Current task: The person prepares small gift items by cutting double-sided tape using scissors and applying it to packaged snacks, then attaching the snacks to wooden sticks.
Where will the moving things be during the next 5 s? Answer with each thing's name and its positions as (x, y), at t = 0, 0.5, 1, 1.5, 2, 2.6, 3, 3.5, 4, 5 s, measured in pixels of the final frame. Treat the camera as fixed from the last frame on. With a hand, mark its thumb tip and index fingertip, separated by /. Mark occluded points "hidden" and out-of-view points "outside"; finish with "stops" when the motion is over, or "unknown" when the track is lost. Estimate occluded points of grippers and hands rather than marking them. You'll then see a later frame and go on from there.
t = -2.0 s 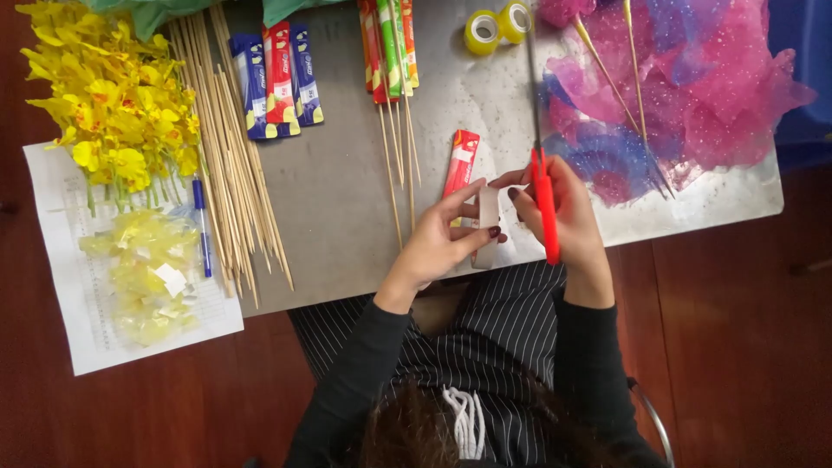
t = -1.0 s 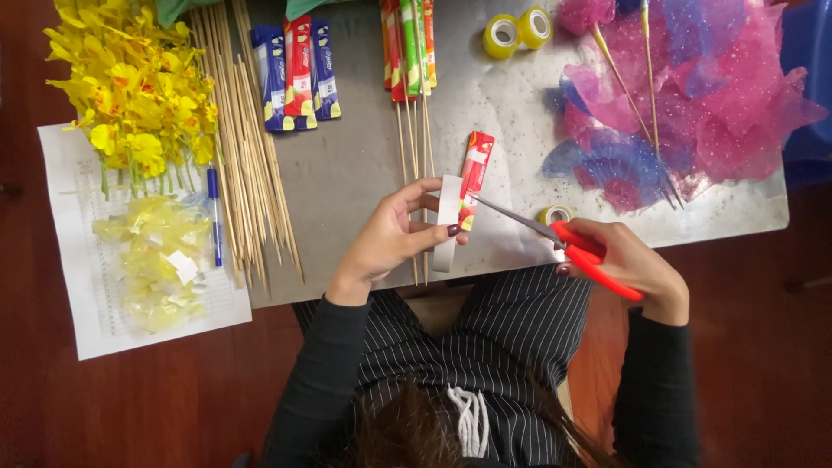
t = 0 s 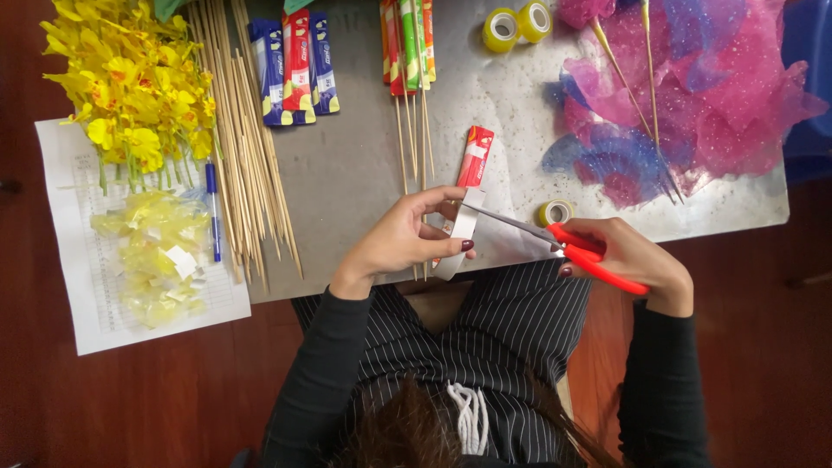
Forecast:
red-handled scissors: (562, 242) (558, 243) (550, 245) (555, 242) (555, 241) (554, 239) (552, 238) (550, 244) (537, 158) (500, 141)
white double-sided tape roll: (456, 241) (455, 243) (447, 244) (445, 241) (445, 240) (448, 240) (446, 240) (442, 246) (467, 258) (473, 251)
left hand: (471, 250)/(477, 195) (472, 255)/(476, 199) (461, 256)/(469, 200) (455, 251)/(467, 198) (459, 252)/(467, 196) (464, 250)/(470, 194) (461, 250)/(469, 195) (453, 258)/(448, 171) (481, 263)/(483, 198) (486, 249)/(464, 188)
right hand: (556, 276)/(551, 250) (560, 298)/(549, 252) (566, 310)/(547, 256) (575, 306)/(546, 254) (573, 304)/(545, 254) (566, 305)/(546, 250) (556, 299)/(549, 239) (566, 317)/(552, 257) (491, 200)/(524, 183) (476, 179)/(498, 161)

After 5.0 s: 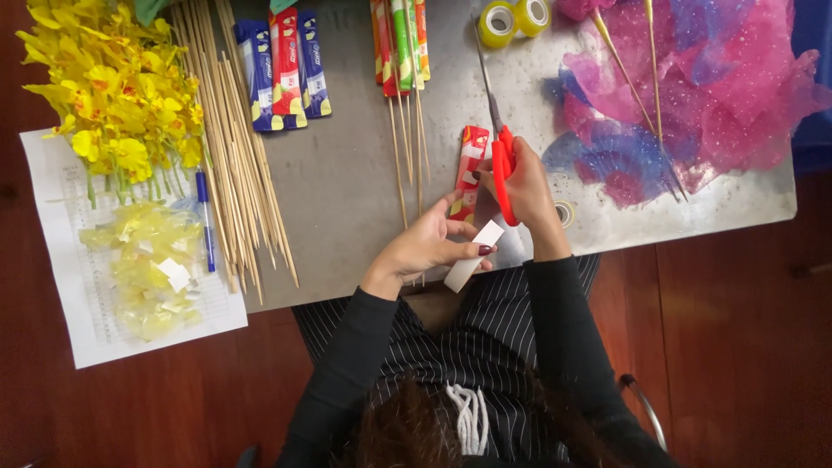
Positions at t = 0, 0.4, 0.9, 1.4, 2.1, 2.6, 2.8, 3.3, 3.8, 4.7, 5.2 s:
red-handled scissors: (499, 140) (497, 138) (490, 139) (485, 142) (558, 172) (562, 202) (564, 239) (572, 254) (567, 254) (562, 253) (516, 219)
white double-sided tape roll: (473, 256) (476, 256) (478, 252) (473, 256) (487, 239) (468, 244) (457, 240) (457, 247) (459, 252) (460, 260) (414, 220)
small white tape piece: hidden hidden hidden hidden hidden hidden hidden hidden hidden (482, 208) (383, 142)
left hand: (486, 256)/(463, 190) (492, 255)/(464, 188) (497, 249)/(465, 176) (495, 245)/(469, 172) (498, 257)/(493, 187) (476, 253)/(475, 199) (467, 252)/(467, 195) (462, 261)/(466, 205) (465, 267)/(471, 207) (467, 276)/(478, 206) (421, 248)/(377, 150)
right hand: (476, 180)/(497, 161) (477, 180)/(493, 158) (474, 175)/(497, 155) (470, 175)/(493, 157) (525, 204)/(537, 193) (532, 237)/(539, 196) (540, 274)/(551, 246) (573, 279)/(555, 269) (570, 280)/(554, 274) (565, 314)/(569, 268) (504, 251)/(517, 220)

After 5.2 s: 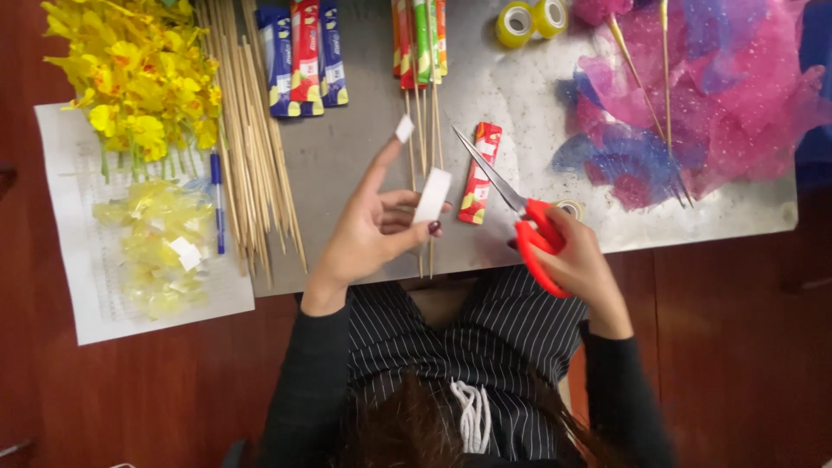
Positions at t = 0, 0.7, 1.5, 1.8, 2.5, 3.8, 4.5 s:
red-handled scissors: (526, 214) (375, 193) (367, 191) stops
white double-sided tape roll: (429, 208) (318, 211) (330, 217) stops
small white tape piece: (404, 129) (325, 163) (432, 190) (476, 174) (505, 136) (468, 109) (464, 101)
left hand: (437, 234)/(397, 137) (350, 240)/(322, 164) (413, 202)/(438, 194) (458, 185)/(479, 179) (511, 231)/(500, 136) (515, 216)/(466, 120) (526, 189)/(456, 107)
right hand: (513, 246)/(527, 216) (375, 233)/(397, 201) (487, 180)/(467, 159) (524, 197)/(509, 169) (503, 215)/(488, 195) (503, 259)/(490, 233) (500, 286)/(485, 279)

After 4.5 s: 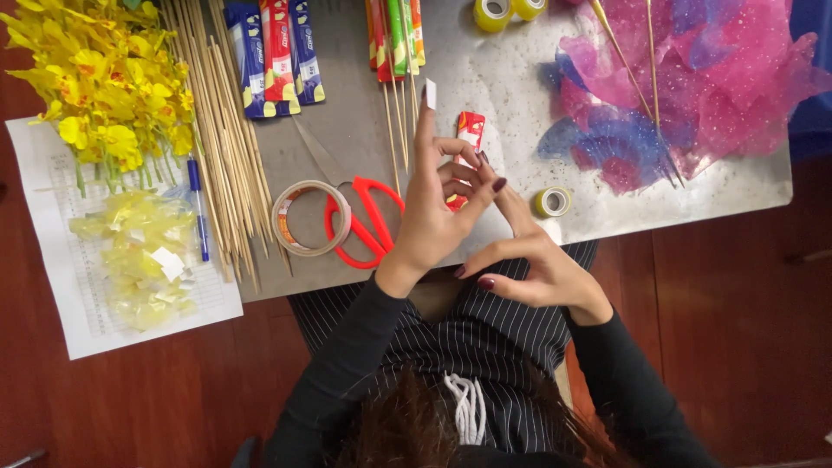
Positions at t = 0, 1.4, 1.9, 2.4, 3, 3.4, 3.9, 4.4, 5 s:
red snack packet: (465, 156) (465, 156) (463, 160) (466, 156) (495, 165) (484, 172) (470, 175) (451, 183) (438, 180)
small white tape piece: (430, 94) hidden (456, 192) hidden hidden hidden hidden hidden hidden
left hand: (500, 181)/(423, 100) (449, 205)/(451, 157) (453, 201)/(449, 158) (461, 187)/(458, 167) (484, 195)/(480, 171) (476, 182)/(491, 166) (467, 168)/(476, 171) (438, 179)/(449, 157) (435, 181)/(432, 155)
right hand: (478, 282)/(463, 275) (466, 190)/(472, 187) (462, 190)/(471, 191) (466, 190)/(490, 172) (503, 169)/(483, 187) (501, 177)/(481, 202) (473, 166)/(475, 161) (460, 171)/(467, 163) (430, 179)/(443, 166)

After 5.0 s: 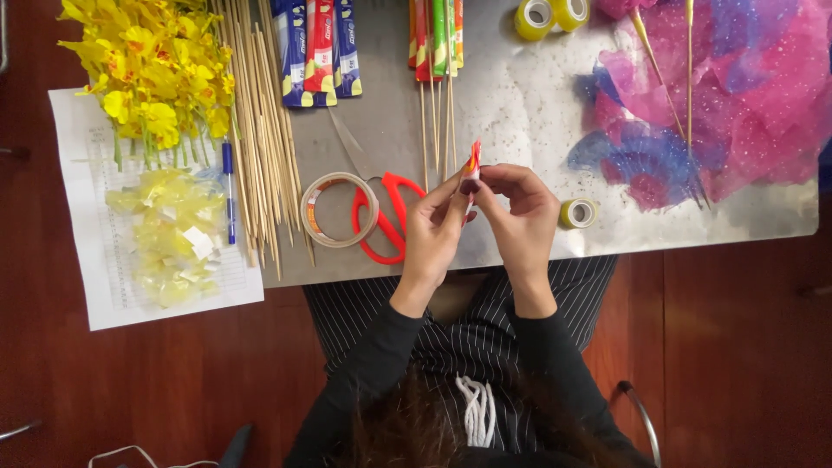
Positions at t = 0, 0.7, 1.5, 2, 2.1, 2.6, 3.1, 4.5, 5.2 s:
red snack packet: (471, 185) (475, 184) (488, 191) (495, 188) (494, 187) (487, 185) (486, 176) (499, 181) (471, 191)
left hand: (472, 184)/(470, 159) (476, 184)/(473, 161) (491, 199)/(490, 159) (498, 197)/(488, 151) (497, 197)/(490, 154) (486, 199)/(482, 157) (503, 198)/(471, 141) (488, 202)/(493, 163) (225, 233)/(215, 212)
right hand: (467, 182)/(482, 170) (477, 179)/(482, 171) (538, 181)/(536, 172) (504, 196)/(508, 190) (504, 194)/(506, 192) (546, 202)/(533, 199) (529, 214)/(513, 198) (525, 199)/(526, 190) (245, 220)/(245, 208)

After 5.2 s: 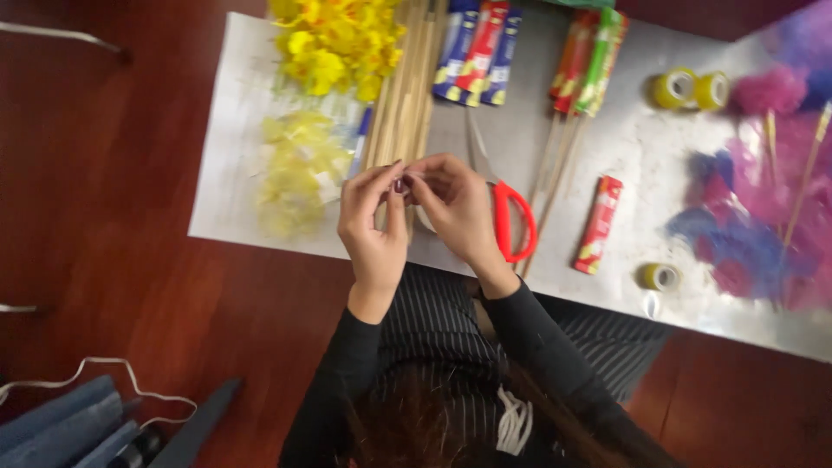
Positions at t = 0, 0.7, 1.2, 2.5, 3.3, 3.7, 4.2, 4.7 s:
red snack packet: (598, 225) (598, 225) (598, 225) (598, 225) (598, 225) (598, 225) (598, 225) (666, 246)
wooden stick: hidden hidden hidden hidden hidden hidden (592, 180) (693, 262)
left hand: (390, 184)/(398, 163) (292, 167)/(288, 150) (305, 166)/(307, 155) (408, 193)/(410, 191) (417, 163)/(414, 171) (414, 158)/(415, 167) (573, 228)/(563, 223) (673, 290)/(664, 282)
right hand: (408, 180)/(411, 169) (302, 161)/(299, 155) (330, 154)/(313, 149) (427, 167)/(437, 166) (434, 158)/(438, 161) (444, 156)/(445, 156) (606, 170)/(610, 144) (679, 289)/(697, 268)

